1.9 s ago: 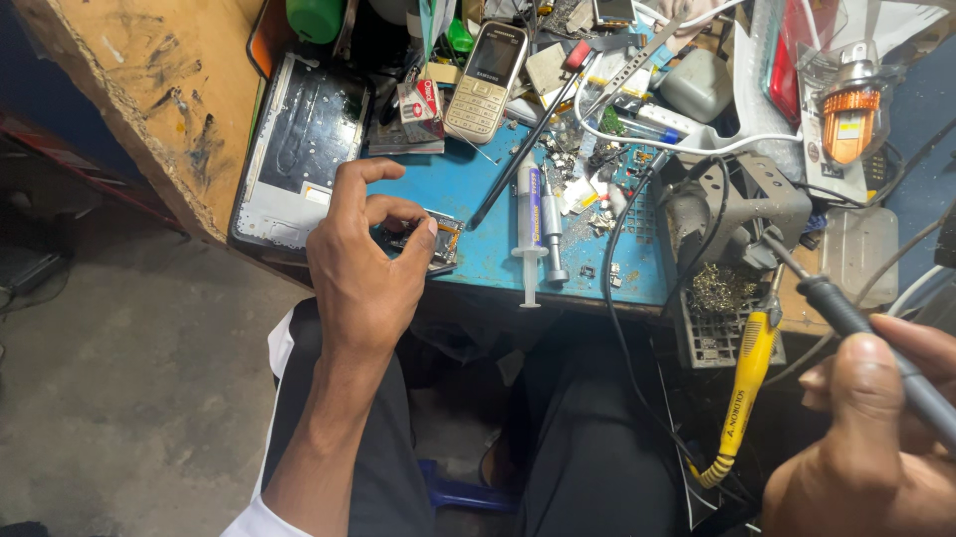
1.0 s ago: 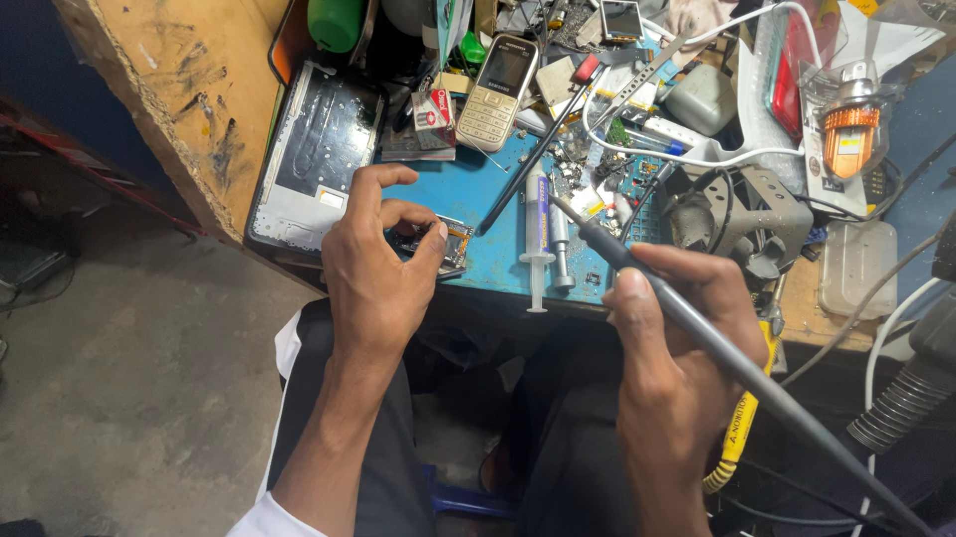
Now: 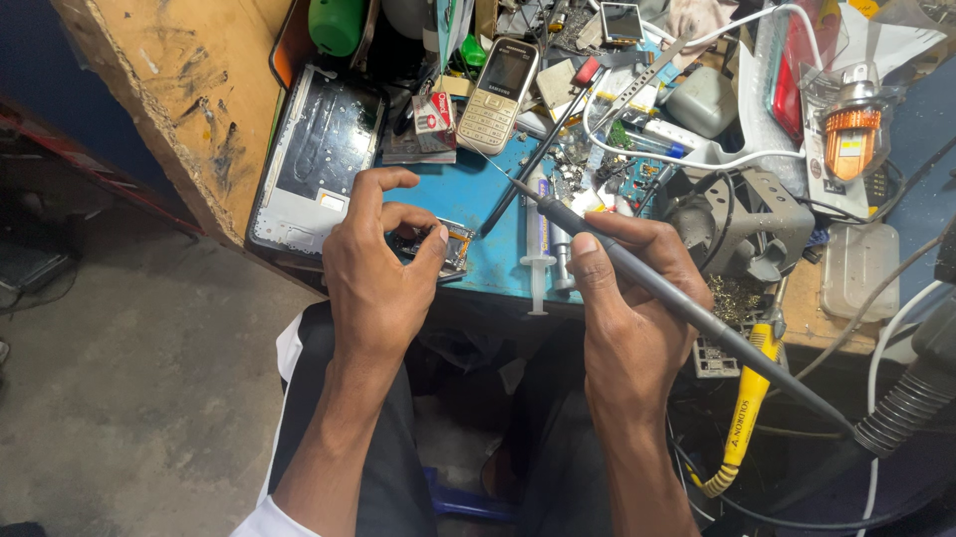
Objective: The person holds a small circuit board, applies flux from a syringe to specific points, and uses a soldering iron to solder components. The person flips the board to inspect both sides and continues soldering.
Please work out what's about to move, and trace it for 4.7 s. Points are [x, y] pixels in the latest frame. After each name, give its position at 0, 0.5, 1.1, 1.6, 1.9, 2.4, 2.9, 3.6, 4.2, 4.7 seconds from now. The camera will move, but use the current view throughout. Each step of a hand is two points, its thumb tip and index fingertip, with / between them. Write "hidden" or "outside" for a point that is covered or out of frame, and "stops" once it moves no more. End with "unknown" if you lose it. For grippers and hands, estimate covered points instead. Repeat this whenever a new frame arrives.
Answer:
grey soldering iron: [651, 282] [649, 278] [648, 279] [646, 277] [646, 276] [644, 275] [642, 273] [641, 271] [654, 309] [626, 338]
right hand: [579, 242]/[589, 222] [579, 240]/[593, 221] [578, 242]/[593, 224] [578, 241]/[592, 222] [576, 239]/[590, 219] [576, 237]/[590, 221] [573, 235]/[587, 216] [572, 236]/[586, 216] [598, 283]/[601, 262] [547, 305]/[552, 286]

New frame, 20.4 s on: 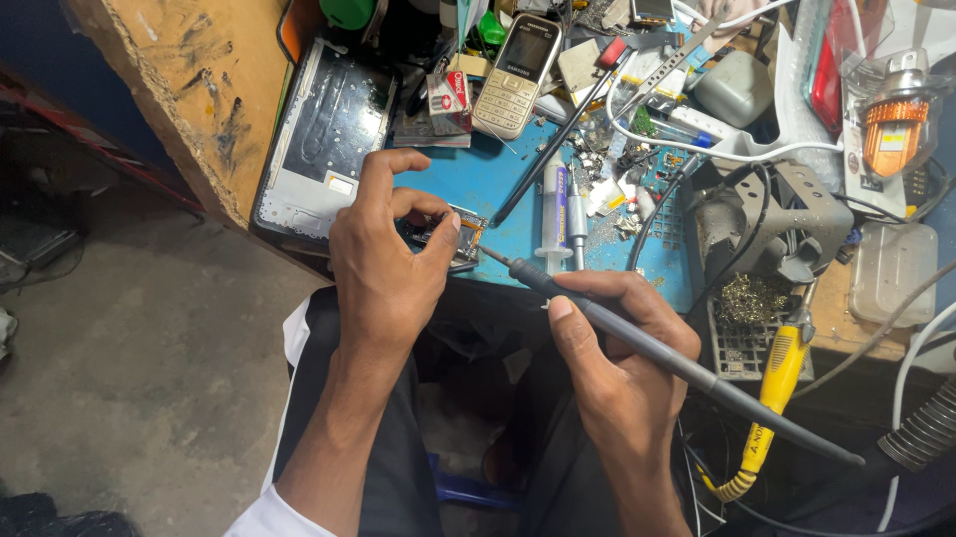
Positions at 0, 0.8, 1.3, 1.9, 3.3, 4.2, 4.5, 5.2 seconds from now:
grey soldering iron: [638, 340] [646, 339] [647, 340] [648, 341] [955, 403] [890, 362] [879, 369] [868, 349]
left hand: [454, 214]/[424, 160] [456, 207]/[423, 160] [448, 209]/[418, 162] [449, 209]/[422, 162] [427, 196]/[410, 178] [426, 200]/[410, 183] [421, 201]/[407, 183] [418, 204]/[406, 187]
right hand: [558, 303]/[562, 284] [564, 300]/[571, 281] [567, 298]/[574, 280] [569, 298]/[573, 282] [899, 389]/[924, 374] [830, 310]/[886, 307] [811, 332]/[873, 296] [854, 351]/[786, 330]

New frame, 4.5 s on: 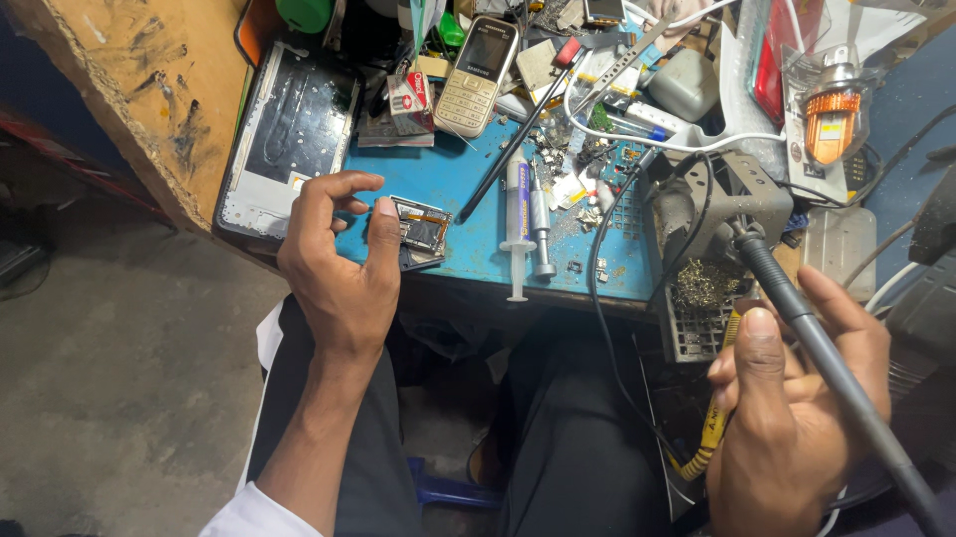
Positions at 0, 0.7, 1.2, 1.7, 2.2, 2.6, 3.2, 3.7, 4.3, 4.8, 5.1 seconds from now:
grey soldering iron: [816, 340] [804, 321] stops
flux syringe with purple label: [517, 221] [517, 221] [517, 221] [519, 217] [546, 277] [595, 306] [574, 214] [557, 218] [554, 224] stops
left hand: [388, 203]/[373, 187] [385, 207]/[373, 190] [387, 206]/[372, 191] [406, 210]/[391, 190] [506, 267]/[521, 217] [534, 292]/[552, 252] [414, 225]/[383, 161] [412, 256]/[399, 158] [415, 251]/[419, 184] [412, 243]/[440, 217] [410, 247]/[443, 220]
right hand: [755, 310]/[811, 274] [797, 326]/[740, 312] [568, 331]/[576, 310] [529, 271]/[541, 267] [622, 354]/[615, 333] [581, 313]/[583, 267] [608, 191]/[678, 151] [535, 218]/[651, 159] [534, 221]/[632, 175] [537, 221]/[631, 181] [536, 221]/[627, 183]

